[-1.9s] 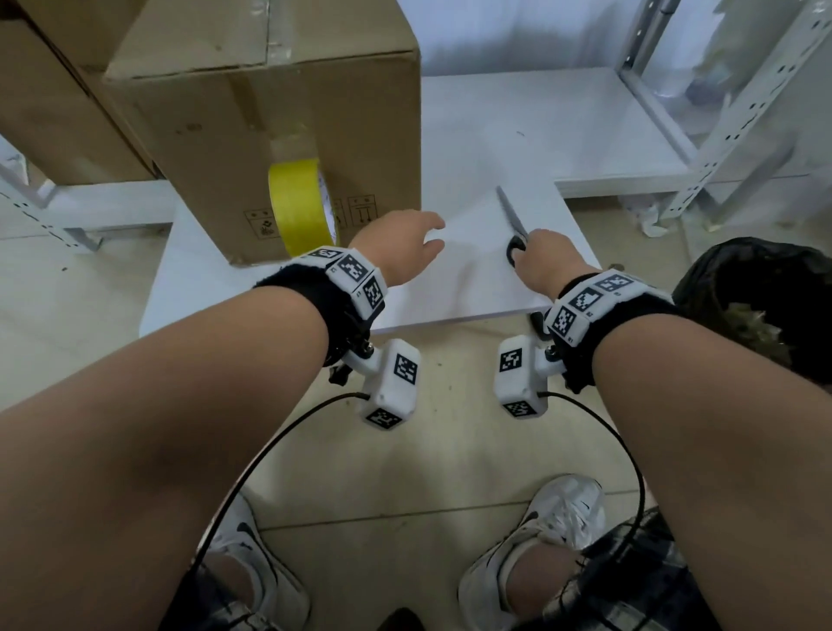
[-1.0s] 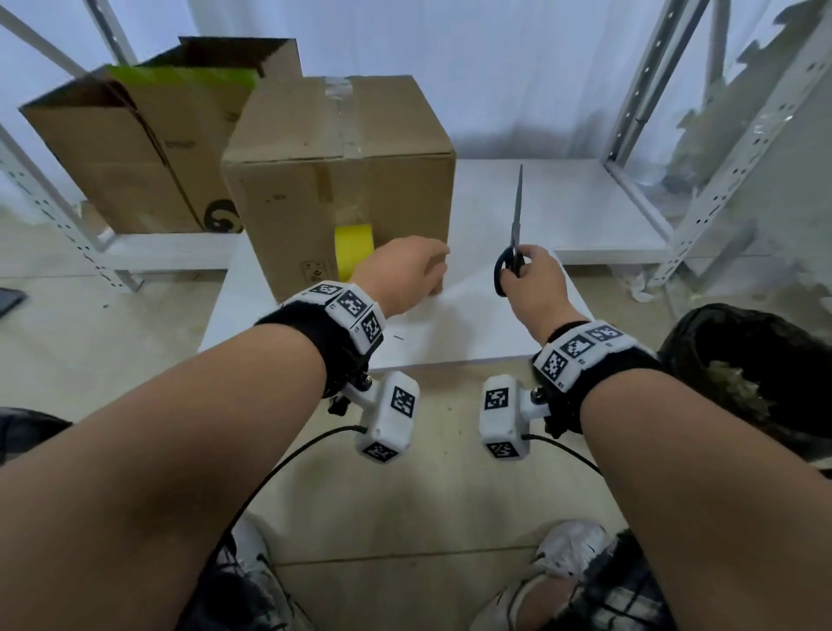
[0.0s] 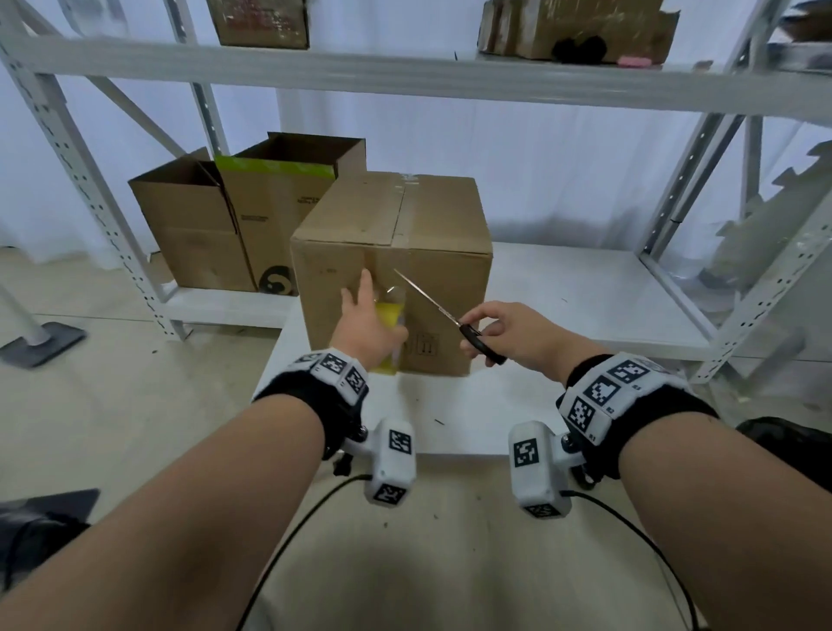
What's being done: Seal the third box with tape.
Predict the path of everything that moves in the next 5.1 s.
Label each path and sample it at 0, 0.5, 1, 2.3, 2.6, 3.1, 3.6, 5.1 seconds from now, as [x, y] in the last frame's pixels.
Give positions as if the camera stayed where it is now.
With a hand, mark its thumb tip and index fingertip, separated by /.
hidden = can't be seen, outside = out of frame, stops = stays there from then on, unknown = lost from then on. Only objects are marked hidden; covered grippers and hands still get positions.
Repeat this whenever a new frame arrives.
yellow tape roll: [387, 333] [379, 329] [378, 331] [374, 330] [372, 331] [352, 362] [502, 384] [478, 348]
black-handled scissors: [454, 321] [457, 331] [444, 325] [430, 305] [427, 310] [404, 324] [574, 359] hidden
left hand: [403, 326]/[363, 268] [394, 316]/[365, 285] [390, 320]/[374, 293] [385, 322]/[368, 293] [387, 326]/[363, 295] [369, 352]/[343, 324] [495, 387]/[509, 353] [357, 319]/[369, 266]
right hand: [460, 343]/[460, 328] [449, 342]/[458, 340] [436, 336]/[444, 333] [425, 319]/[429, 316] [422, 324]/[427, 323] [400, 341]/[405, 334] [564, 383]/[581, 369] [418, 317]/[413, 267]

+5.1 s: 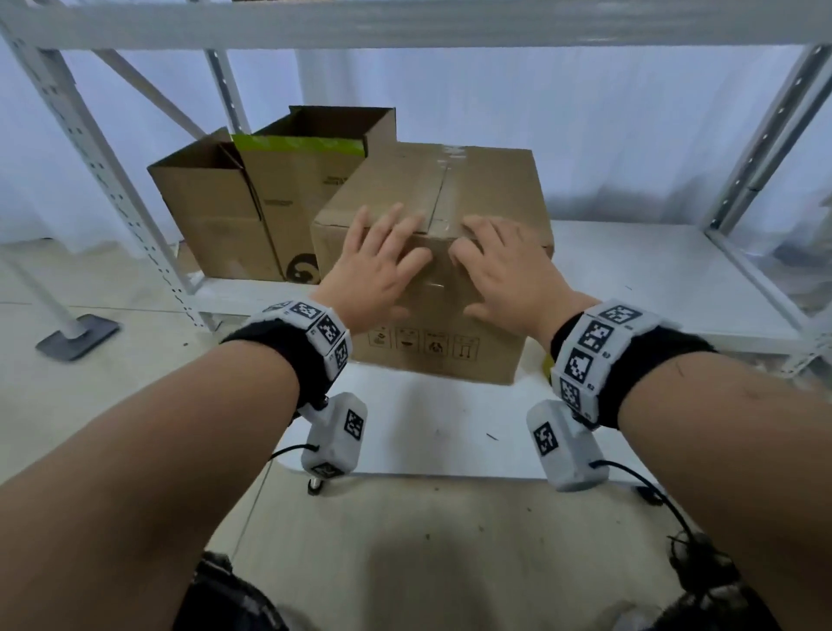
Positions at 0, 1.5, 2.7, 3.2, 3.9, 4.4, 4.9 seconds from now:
brown cardboard box with handling symbols: [435, 260] [435, 259] [430, 288] [409, 299] [405, 282] [402, 293] [406, 294]
left hand: [396, 320]/[410, 259] [425, 272]/[408, 216] [393, 256]/[389, 246] [414, 345]/[417, 254] [326, 227]/[289, 219] [268, 213]/[256, 248] [339, 230]/[283, 186]
right hand: [469, 319]/[462, 260] [425, 257]/[439, 226] [458, 242]/[446, 241] [459, 242]/[450, 251] [467, 234]/[490, 217] [515, 230]/[510, 215] [449, 222]/[501, 186]

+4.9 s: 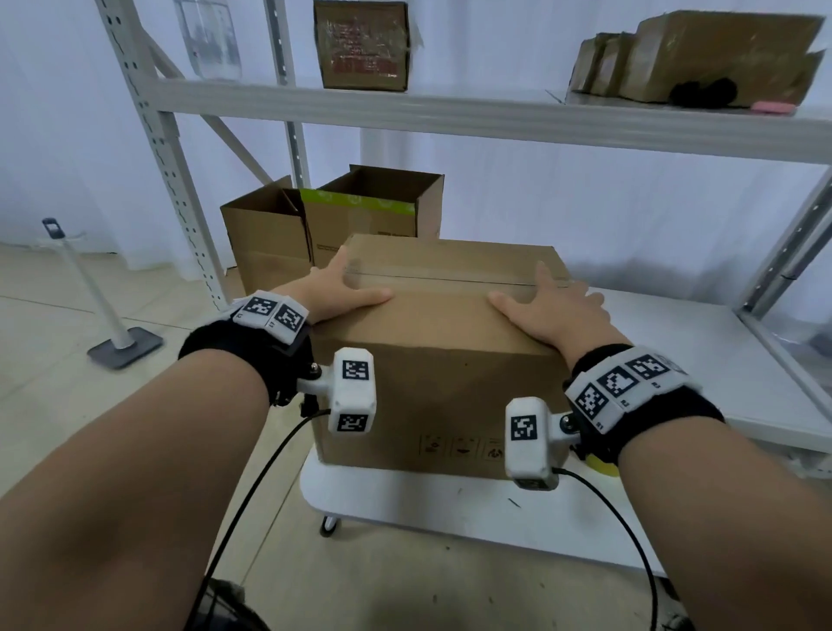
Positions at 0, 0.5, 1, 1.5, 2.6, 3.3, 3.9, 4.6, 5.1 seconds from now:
brown cardboard box with handling symbols: [445, 351] [442, 352] [450, 353] [440, 350] [443, 332] [436, 272] [443, 314] [426, 397] [452, 358]
left hand: [393, 290]/[346, 244] [405, 286]/[384, 264] [407, 288]/[384, 265] [384, 284]/[369, 283] [300, 237]/[301, 276] [285, 282]/[291, 290] [302, 221]/[288, 230] [445, 328]/[467, 308] [485, 293]/[485, 282]
right hand: [493, 292]/[542, 263] [487, 288]/[507, 269] [502, 291]/[524, 273] [450, 293]/[446, 278] [543, 266]/[579, 272] [553, 312]/[559, 312] [520, 290]/[591, 248] [479, 262]/[516, 263] [594, 222]/[613, 161]

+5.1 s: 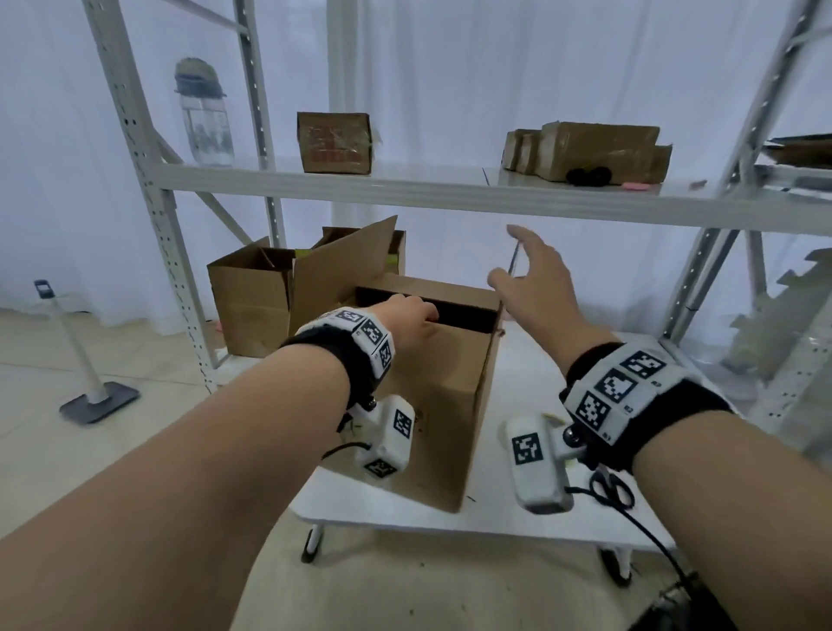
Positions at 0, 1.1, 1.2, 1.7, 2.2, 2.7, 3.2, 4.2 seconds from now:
brown cardboard box with handling symbols: [410, 371] [400, 378] [397, 378] [407, 377] [397, 376] [417, 358] [428, 351] [470, 309]
left hand: [432, 322]/[433, 315] [403, 320]/[381, 310] [395, 313]/[379, 305] [376, 343]/[328, 328] [358, 400]/[325, 370] [315, 419]/[298, 391] [326, 321]/[293, 324] [459, 260]/[447, 254]
right hand: [493, 270]/[504, 231] [454, 287]/[435, 272] [469, 297]/[438, 270] [472, 311]/[460, 313] [440, 358]/[454, 362] [455, 369]/[484, 364] [536, 273]/[559, 311] [484, 275]/[518, 226]

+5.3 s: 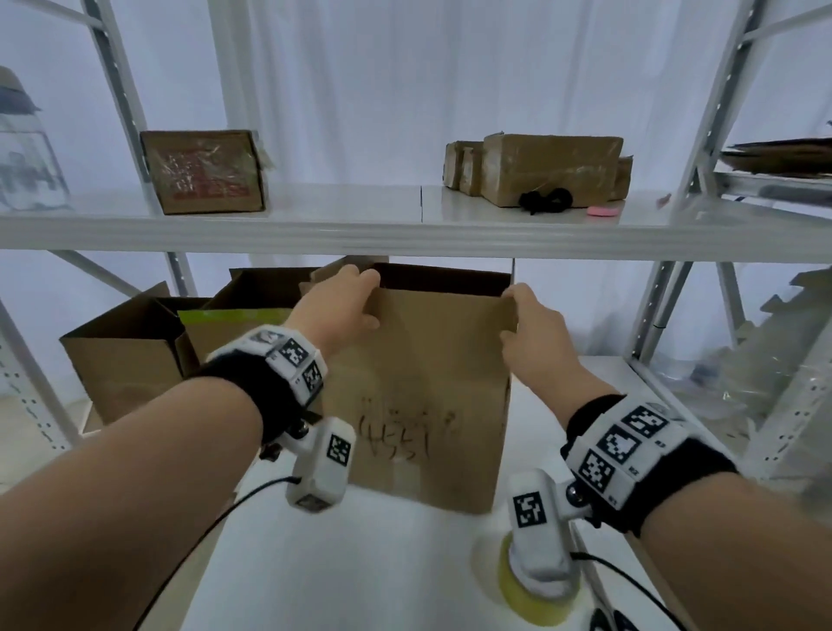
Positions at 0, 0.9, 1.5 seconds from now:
brown cardboard box with handling symbols: [416, 384] [411, 357] [392, 363]
left hand: [375, 317]/[373, 297] [374, 360]/[382, 350] [364, 344]/[357, 322]
right hand: [513, 334]/[502, 304] [455, 356]/[464, 348] [453, 336]/[464, 321]

